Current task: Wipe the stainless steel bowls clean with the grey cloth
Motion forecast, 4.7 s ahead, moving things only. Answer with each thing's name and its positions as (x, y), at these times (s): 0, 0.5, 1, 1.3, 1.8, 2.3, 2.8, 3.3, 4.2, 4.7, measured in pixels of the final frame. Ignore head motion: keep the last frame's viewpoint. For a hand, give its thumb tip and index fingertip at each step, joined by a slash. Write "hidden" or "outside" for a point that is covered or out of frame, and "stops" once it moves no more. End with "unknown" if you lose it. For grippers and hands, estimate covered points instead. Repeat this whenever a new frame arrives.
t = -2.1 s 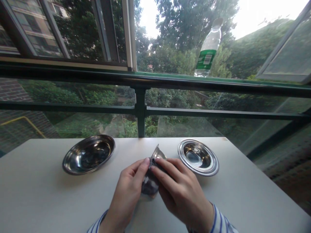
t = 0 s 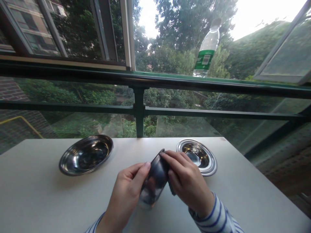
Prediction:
deep stainless steel bowl: (155, 178) (151, 178) (149, 170) (147, 166) (145, 161) (148, 161) (152, 169) (155, 174) (152, 169) (153, 177)
grey cloth: (171, 181) (152, 168) (151, 176) (159, 169) (151, 172) (153, 168) (154, 164) (171, 175) (149, 169) (157, 163)
left hand: (153, 164)/(155, 179) (151, 162)/(154, 168) (143, 158)/(149, 163) (140, 155)/(145, 160) (140, 154)/(146, 158) (141, 157)/(147, 161) (150, 162)/(155, 174) (154, 162)/(158, 181) (150, 162)/(157, 166) (153, 165)/(154, 181)
right hand: (170, 168)/(160, 156) (162, 181)/(150, 168) (150, 195)/(140, 182) (147, 196)/(137, 188) (151, 195)/(140, 186) (154, 190)/(143, 179) (164, 179)/(153, 167) (173, 164)/(164, 154) (155, 189)/(144, 175) (163, 178)/(153, 165)

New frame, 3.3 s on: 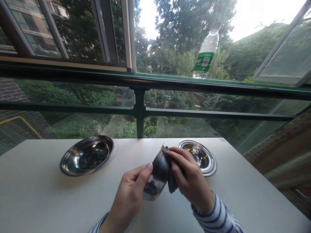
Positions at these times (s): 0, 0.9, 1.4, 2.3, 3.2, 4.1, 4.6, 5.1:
deep stainless steel bowl: (156, 175) (153, 169) (154, 178) (155, 175) (158, 178) (153, 181) (155, 187) (156, 186)
grey cloth: (172, 176) (150, 169) (158, 163) hidden (177, 180) (155, 166) (162, 158) (171, 173)
left hand: (155, 163)/(159, 182) (151, 162)/(158, 167) (154, 166)/(155, 182) (152, 167)/(156, 173) (152, 162)/(152, 181) (150, 163)/(148, 180) (147, 159)/(147, 173) (148, 158)/(149, 170)
right hand: (173, 165)/(164, 155) (156, 190)/(145, 175) (164, 179)/(154, 166) (160, 195)/(147, 173) (178, 164)/(165, 153) (170, 183)/(155, 170) (175, 172)/(160, 161) (176, 172)/(160, 163)

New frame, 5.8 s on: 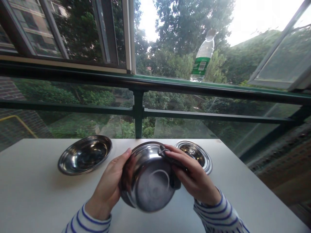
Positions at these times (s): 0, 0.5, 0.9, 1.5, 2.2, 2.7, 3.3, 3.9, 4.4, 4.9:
deep stainless steel bowl: (150, 177) (153, 185) (137, 159) (135, 159) (137, 158) (143, 160) (145, 170) (148, 174) (146, 174) (145, 170)
grey cloth: (170, 167) (172, 174) (163, 163) (158, 159) (151, 168) (152, 170) (150, 168) (151, 170) (152, 172) (153, 168)
left hand: (136, 153)/(140, 156) (143, 156)/(145, 163) (117, 146)/(126, 142) (114, 150)/(122, 142) (117, 150)/(126, 145) (126, 151)/(132, 149) (129, 154)/(134, 156) (131, 157)/(135, 157) (131, 156)/(134, 158) (129, 153)/(131, 158)
right hand: (177, 170)/(164, 156) (175, 169)/(161, 155) (170, 166)/(166, 144) (162, 169)/(160, 151) (143, 194)/(132, 186) (144, 196)/(132, 186) (155, 184)/(146, 167) (155, 181)/(146, 168) (156, 181)/(146, 169) (153, 187)/(142, 177)

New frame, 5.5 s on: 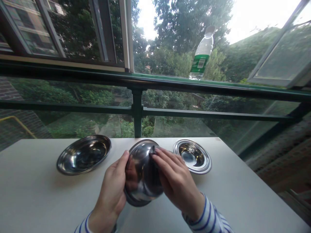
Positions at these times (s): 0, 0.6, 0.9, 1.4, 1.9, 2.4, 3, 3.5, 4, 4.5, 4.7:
deep stainless steel bowl: (144, 172) (140, 167) (142, 168) (145, 171) (146, 172) (146, 169) (146, 174) (147, 174) (148, 174) (147, 175) (144, 169)
left hand: (133, 153)/(135, 160) (125, 151)/(130, 151) (127, 151)/(131, 153) (136, 152)/(140, 157) (137, 153)/(140, 161) (136, 152)/(139, 161) (138, 152)/(140, 160) (138, 154)/(141, 159) (138, 154)/(141, 164) (139, 155)/(143, 159) (135, 151)/(136, 156)
right hand: (160, 172)/(150, 158) (159, 171)/(150, 157) (158, 175)/(147, 162) (159, 172)/(149, 159) (159, 170)/(150, 157) (150, 190)/(138, 182) (155, 176)/(145, 167) (162, 166)/(154, 154) (162, 166)/(156, 155) (161, 167)/(154, 156) (144, 197)/(132, 191)

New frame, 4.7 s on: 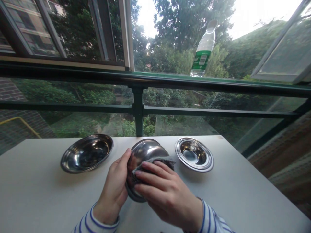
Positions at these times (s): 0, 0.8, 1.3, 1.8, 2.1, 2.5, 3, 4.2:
deep stainless steel bowl: (146, 167) (149, 174) (147, 173) (144, 168) (143, 167) (144, 166) (142, 161) (140, 159)
grey cloth: (155, 165) (167, 167) (168, 168) (169, 168) (169, 167) (170, 168) (158, 164) (154, 165)
left hand: (136, 150)/(138, 155) (140, 152)/(141, 160) (137, 151)/(137, 154) (130, 148)/(132, 150) (129, 147)/(134, 146) (128, 147)/(137, 143) (123, 147)/(132, 142) (119, 147)/(128, 141)
right hand: (146, 195)/(134, 189) (167, 161)/(160, 151) (168, 163)/(160, 153) (170, 161)/(163, 151) (170, 161)/(162, 151) (172, 162)/(164, 151) (160, 177)/(151, 166) (157, 182)/(146, 175)

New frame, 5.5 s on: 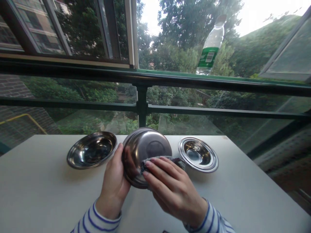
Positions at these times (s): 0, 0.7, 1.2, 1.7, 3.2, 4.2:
right hand: (156, 183)/(145, 173) (155, 184)/(146, 171) (156, 182)/(148, 168) (160, 179)/(150, 167) (168, 166)/(159, 154) (159, 180)/(150, 166)

